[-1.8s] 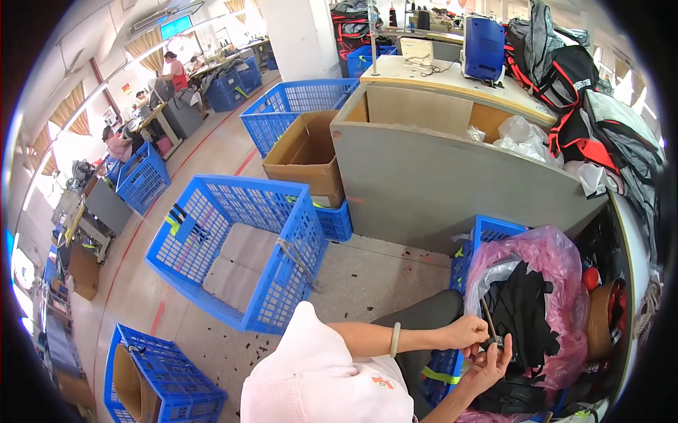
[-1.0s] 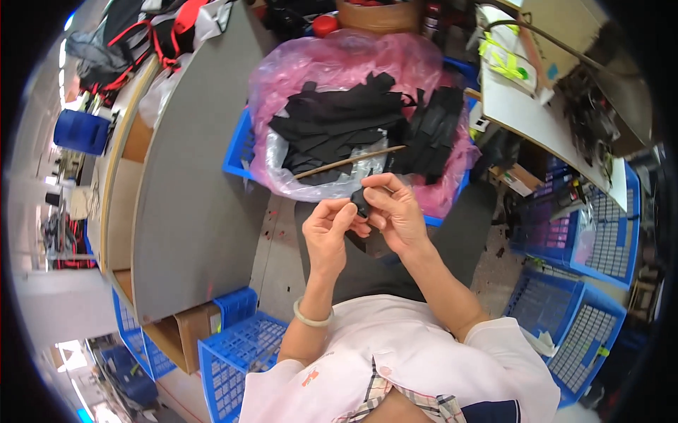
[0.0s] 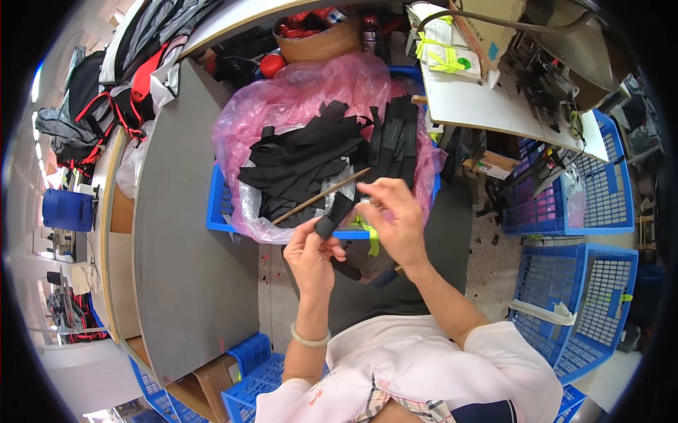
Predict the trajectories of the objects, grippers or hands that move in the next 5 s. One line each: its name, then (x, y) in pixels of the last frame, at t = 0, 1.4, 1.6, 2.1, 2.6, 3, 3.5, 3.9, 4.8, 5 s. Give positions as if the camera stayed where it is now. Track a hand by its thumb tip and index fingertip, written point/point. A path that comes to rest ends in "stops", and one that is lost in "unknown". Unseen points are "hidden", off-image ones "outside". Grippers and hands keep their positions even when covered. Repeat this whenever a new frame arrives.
short black fabric sleeve: (335, 215) (338, 240) (329, 238) (339, 243) (331, 236) (320, 237) (323, 238) (316, 237) (295, 240) (277, 240)
left hand: (318, 231)/(323, 219) (310, 236)/(323, 226) (307, 236)/(320, 225) (316, 208)/(329, 225) (316, 212)/(327, 231) (296, 205)/(308, 231) (320, 209)/(318, 225) (317, 209)/(318, 224) (272, 221)/(289, 234) (256, 226)/(272, 235)
right hand: (366, 208)/(367, 192) (353, 239)/(348, 253) (350, 243)/(338, 258) (345, 252)/(347, 253) (332, 240)/(342, 270) (331, 239)/(332, 246) (340, 258)/(333, 244) (331, 252)/(331, 246) (362, 194)/(360, 191) (365, 201)/(367, 197)

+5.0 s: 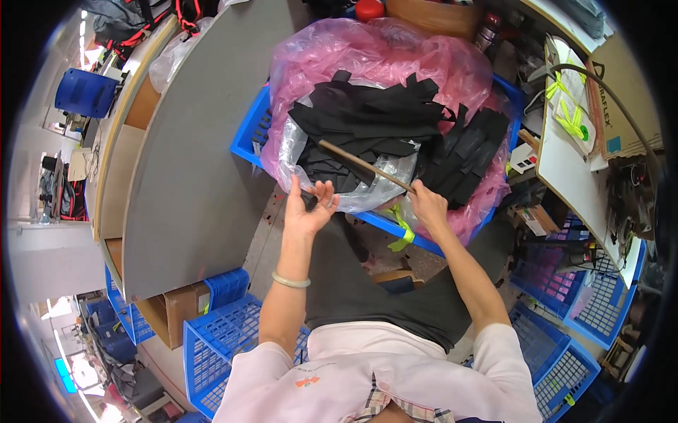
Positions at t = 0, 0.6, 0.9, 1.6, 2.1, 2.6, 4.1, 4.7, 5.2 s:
wooden stick: (368, 166) (349, 227) (326, 196) (332, 215) (319, 210) (323, 188) (364, 174) stops
short black fabric sleeve: (309, 200) (276, 202) (309, 202) (226, 195) (213, 201) (252, 188) (360, 220) (365, 216) (360, 229)
left hand: (291, 175)/(306, 192) (261, 174)/(272, 195) (317, 179)/(328, 209) (247, 169)/(257, 203) (240, 182)/(259, 218) (236, 186)/(286, 208) (354, 215)/(369, 231) (350, 208)/(356, 186) (339, 211)/(357, 186)
right hand: (414, 196)/(418, 193) (419, 266)/(415, 252) (402, 256)/(397, 240) (399, 269)/(389, 255) (381, 266)/(372, 255) (373, 262)/(363, 262) (368, 188)/(367, 190) (399, 235)/(392, 226) (381, 240)/(374, 231)

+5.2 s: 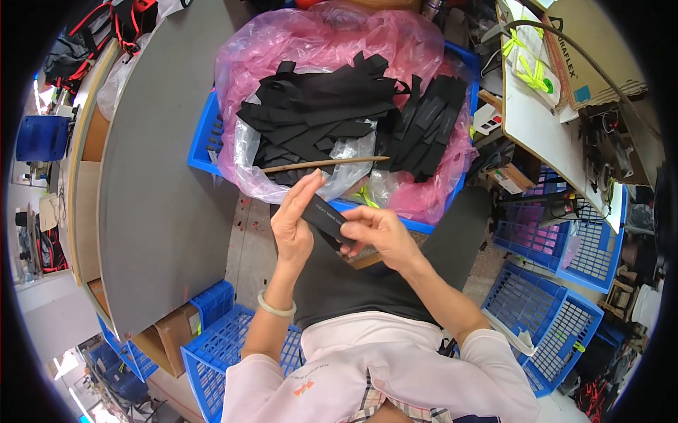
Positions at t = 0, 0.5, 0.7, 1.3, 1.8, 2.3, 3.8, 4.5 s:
short black fabric sleeve: (327, 220) (311, 223) (276, 224) (269, 196) (291, 191) (315, 214) (272, 200) (345, 247)
long black webbing strap: hidden hidden hidden hidden (329, 180) (349, 221) (320, 232) (343, 219)
left hand: (302, 205)/(315, 176) (297, 205)/(318, 202) (279, 211)/(291, 203) (288, 186)/(290, 175) (319, 185)/(318, 189) (305, 186)/(318, 196) (290, 188)/(296, 180) (373, 252)/(387, 257)
right hand: (350, 227)/(343, 219) (338, 200)/(338, 204) (343, 143)/(344, 137) (324, 127)/(325, 123) (345, 202)/(349, 186) (361, 234)/(366, 229) (333, 247)/(321, 229) (374, 225)/(367, 212)

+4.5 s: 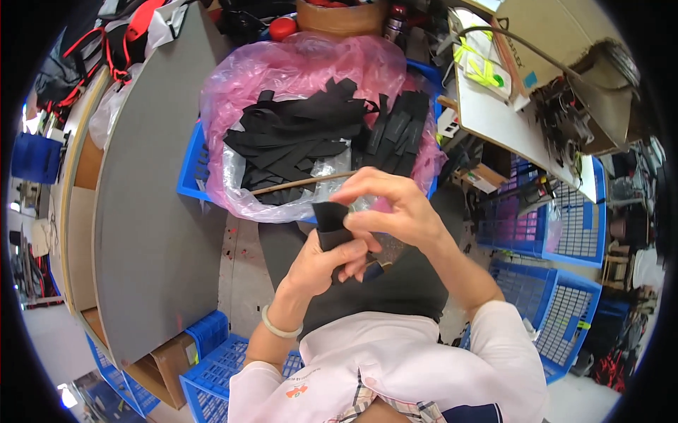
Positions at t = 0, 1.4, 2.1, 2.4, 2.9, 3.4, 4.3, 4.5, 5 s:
short black fabric sleeve: (335, 239) (367, 222) hidden hidden hidden hidden hidden hidden hidden
long black webbing strap: (331, 215) (372, 179) hidden hidden hidden hidden hidden hidden hidden
short black fabric sleeve: hidden hidden hidden hidden hidden (305, 210) (327, 215) (344, 218) (378, 224)
left hand: (360, 241)/(373, 247) (374, 243)/(378, 238) (303, 219)/(293, 210) (286, 235)/(280, 237) (302, 245)/(298, 250) (295, 225)/(305, 228) (324, 217)/(320, 226) (319, 221)/(326, 218) (372, 208)/(379, 212)
right hand: (358, 216)/(351, 206) (365, 189)/(368, 194) (323, 184)/(326, 181) (296, 206)/(301, 201) (298, 206)/(312, 201) (319, 214)/(323, 221) (356, 245)/(341, 233) (346, 241)/(335, 231) (401, 222)/(394, 215)

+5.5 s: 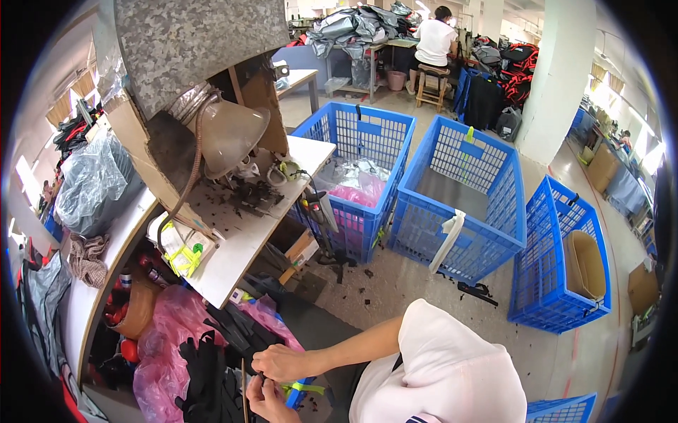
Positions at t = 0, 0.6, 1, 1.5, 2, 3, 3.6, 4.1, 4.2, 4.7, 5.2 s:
short black fabric sleeve: (262, 378) (289, 383) (280, 381) (276, 388) (271, 393) (242, 378) (243, 381) (245, 379) (247, 378) (255, 379) (255, 392)
left hand: (267, 380)/(262, 379) (261, 388)/(263, 390) (289, 385)/(278, 382) (280, 390)/(275, 388) (275, 394)/(272, 393) (257, 385)/(257, 385) (252, 383)/(251, 383) (254, 390)/(250, 389) (255, 389)/(253, 388) (253, 389)/(260, 388) (263, 394)/(266, 399)
right hand: (267, 374)/(267, 370) (292, 375)/(290, 373) (285, 374)/(285, 371) (279, 378)/(278, 376) (277, 385)/(279, 382) (259, 376)/(259, 375) (254, 371)/(243, 366) (259, 378)/(249, 369) (259, 376)/(248, 367) (263, 374)/(253, 363) (266, 385)/(257, 376)

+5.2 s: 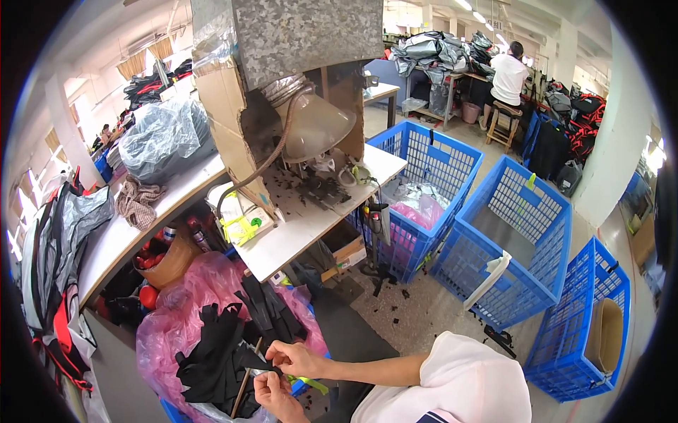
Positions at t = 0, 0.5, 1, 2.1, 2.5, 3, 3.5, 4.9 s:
short black fabric sleeve: (266, 370) (264, 374) (257, 373) (262, 381) (260, 383) (250, 390) (257, 381) (276, 382)
left hand: (273, 374)/(274, 380) (262, 376)/(265, 377) (260, 377)/(268, 381) (256, 387)/(261, 389) (253, 386)/(261, 389) (245, 395)/(254, 397) (249, 385)/(248, 379) (273, 384)/(273, 388)
right hand: (280, 367)/(274, 356) (275, 365)/(264, 349) (271, 367)/(261, 360) (268, 382)/(251, 367) (269, 376)/(259, 369) (259, 393)/(246, 382) (258, 370)/(252, 373) (280, 377)/(283, 372)

